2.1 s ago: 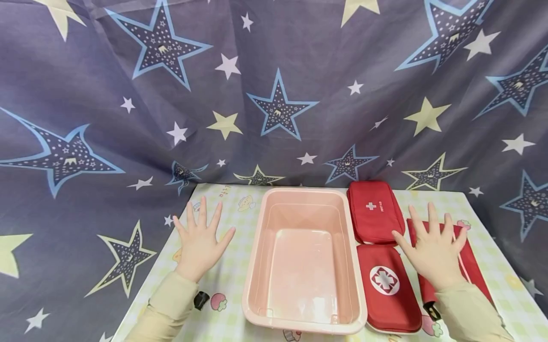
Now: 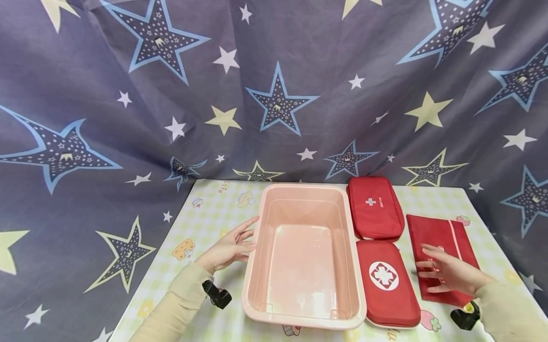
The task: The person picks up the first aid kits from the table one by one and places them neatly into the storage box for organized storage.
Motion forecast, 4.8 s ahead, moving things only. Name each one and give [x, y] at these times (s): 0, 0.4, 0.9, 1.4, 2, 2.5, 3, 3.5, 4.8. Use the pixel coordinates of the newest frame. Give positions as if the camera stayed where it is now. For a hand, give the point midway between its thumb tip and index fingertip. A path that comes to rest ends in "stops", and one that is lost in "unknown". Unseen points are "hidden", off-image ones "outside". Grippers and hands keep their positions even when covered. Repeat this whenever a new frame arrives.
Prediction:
red hard first aid case with round white emblem: [387, 283] [387, 283] [387, 283] [386, 282] [387, 282] [385, 283] [385, 284] [385, 283] [389, 263]
right hand: [414, 248] [409, 257] [398, 256] [393, 260] [387, 259] [388, 259] [390, 258] [388, 256] [402, 239]

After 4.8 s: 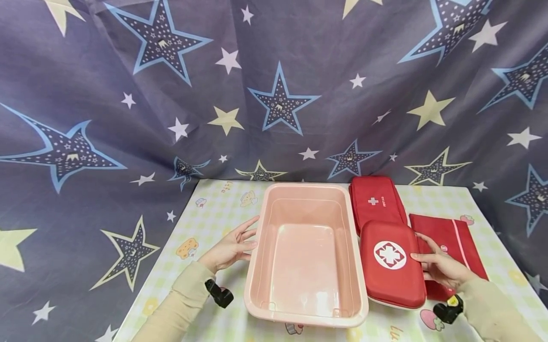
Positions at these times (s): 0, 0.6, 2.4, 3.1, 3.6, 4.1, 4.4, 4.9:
red hard first aid case with round white emblem: [391, 262] [397, 253] [396, 231] [364, 216] [333, 209] [309, 213] [301, 216] [292, 226]
right hand: [404, 238] [411, 228] [414, 209] [382, 195] [352, 190] [329, 194] [317, 196] [307, 205]

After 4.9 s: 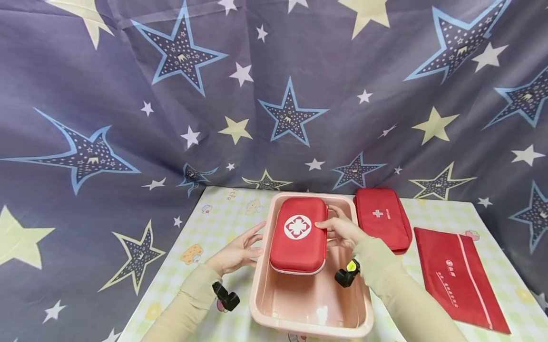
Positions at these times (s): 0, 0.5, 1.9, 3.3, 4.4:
red hard first aid case with round white emblem: [298, 234] [298, 237] [295, 257] [294, 262] [305, 265]
right hand: [313, 213] [313, 216] [302, 234] [303, 238] [315, 229]

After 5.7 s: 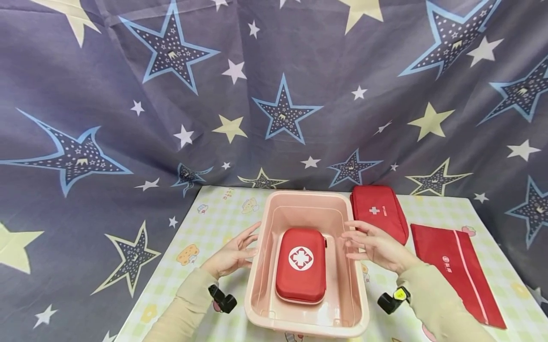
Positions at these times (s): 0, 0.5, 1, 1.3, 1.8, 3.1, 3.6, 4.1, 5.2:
right hand: [339, 229] [356, 237] [379, 239] [397, 240] [429, 246] unknown

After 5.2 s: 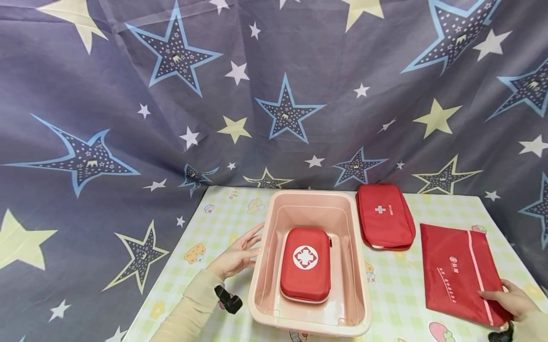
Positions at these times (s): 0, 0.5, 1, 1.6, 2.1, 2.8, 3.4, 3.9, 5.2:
flat red pouch with white stripe: hidden hidden [452, 266] [446, 262] [445, 259] [445, 230] [427, 208] [411, 202] [368, 196]

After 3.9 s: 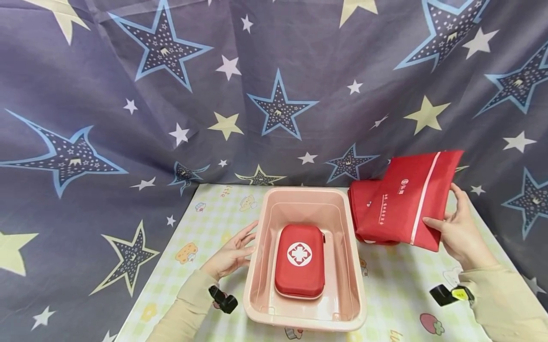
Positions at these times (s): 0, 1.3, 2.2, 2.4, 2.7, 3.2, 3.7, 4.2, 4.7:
flat red pouch with white stripe: [408, 199] [369, 192] [326, 201] [322, 205] [317, 208] [308, 214] [308, 220] [308, 234] [296, 238]
right hand: [422, 196] [388, 187] [343, 194] [339, 197] [333, 200] [326, 205] [326, 212] [324, 220] [307, 220]

